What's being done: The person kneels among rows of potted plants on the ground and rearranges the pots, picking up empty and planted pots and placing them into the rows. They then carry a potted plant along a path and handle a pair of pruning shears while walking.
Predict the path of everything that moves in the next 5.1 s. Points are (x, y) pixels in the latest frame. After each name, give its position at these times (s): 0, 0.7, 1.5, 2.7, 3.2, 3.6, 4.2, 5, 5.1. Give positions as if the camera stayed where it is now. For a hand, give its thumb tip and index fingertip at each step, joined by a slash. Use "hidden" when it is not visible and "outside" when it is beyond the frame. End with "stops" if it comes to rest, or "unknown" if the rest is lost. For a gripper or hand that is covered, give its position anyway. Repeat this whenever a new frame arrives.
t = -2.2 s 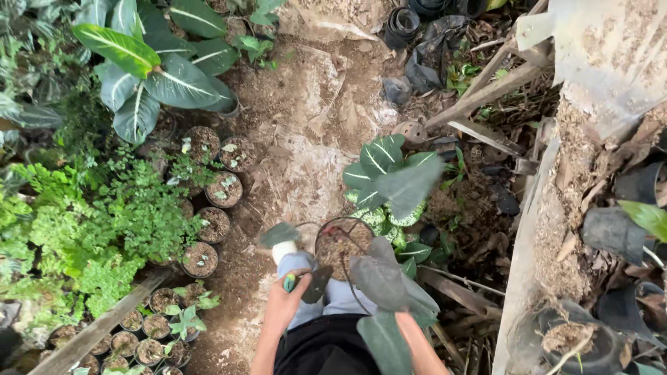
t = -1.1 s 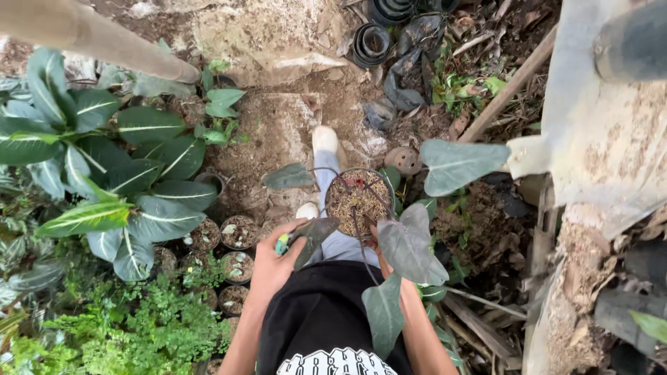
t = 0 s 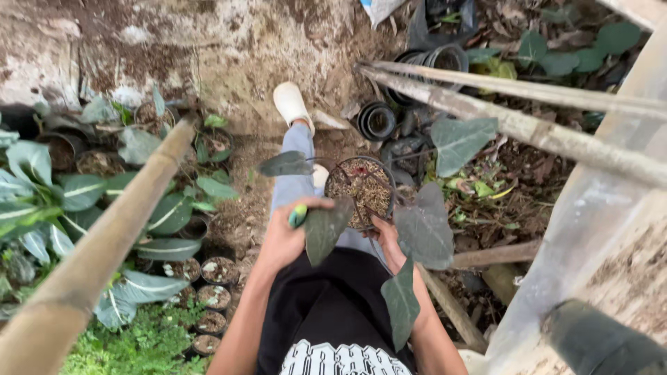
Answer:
black pot with dark arrow-leaved plant: (360, 192) (340, 55) outside hidden hidden hidden hidden hidden hidden
green-handled pruning tool: (298, 216) (236, 67) outside hidden hidden hidden hidden hidden hidden
left hand: (320, 219)/(329, 206) (256, 60)/(261, 52) outside unknown
right hand: (374, 217)/(369, 209) (361, 87)/(354, 92) outside unknown

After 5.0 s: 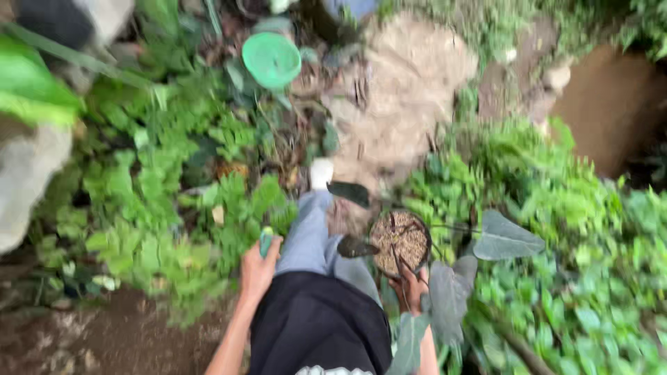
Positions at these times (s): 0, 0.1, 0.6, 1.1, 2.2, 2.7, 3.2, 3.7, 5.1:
black pot with dark arrow-leaved plant: (399, 244) (404, 215) (329, 18) outside outside stops
green-handled pruning tool: (266, 242) (272, 220) (269, 204) (332, 191) (339, 148) (339, 119) (357, 91) (372, 96) outside
left hand: (277, 239)/(278, 244) (284, 218)/(284, 221) (279, 197)/(282, 199) (338, 180)/(336, 180) (340, 134)/(344, 134) (333, 93)/(334, 91) (354, 80)/(351, 76) (370, 73)/(370, 71) outside
right hand: (405, 266)/(410, 254) (411, 242)/(414, 230) (384, 88)/(377, 82) outside outside/(346, 2) (373, 26)/(365, 27) (389, 65)/(365, 55) (397, 63)/(390, 66) outside

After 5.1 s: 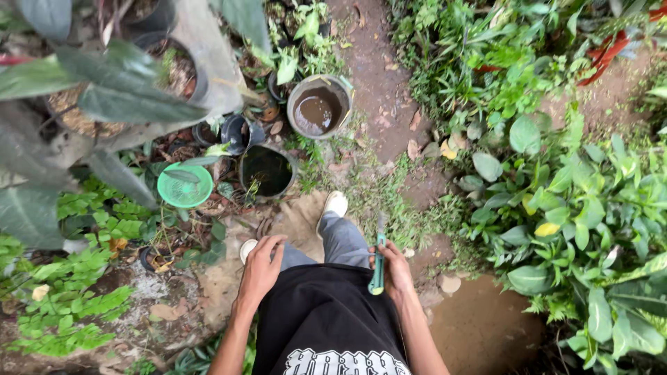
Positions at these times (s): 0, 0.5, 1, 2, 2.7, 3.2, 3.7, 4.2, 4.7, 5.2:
green-handled pruning tool: (377, 266) (422, 220) (452, 149) (483, 31) outside outside outside outside outside outside
left hand: (281, 246)/(284, 237) (265, 136)/(264, 126) outside outside outside outside (332, 36)/(322, 34) outside outside outside
right hand: (381, 246)/(378, 241) (416, 211)/(420, 193) (445, 141)/(445, 129) (473, 21)/(466, 13) outside outside outside/(489, 4) outside outside outside

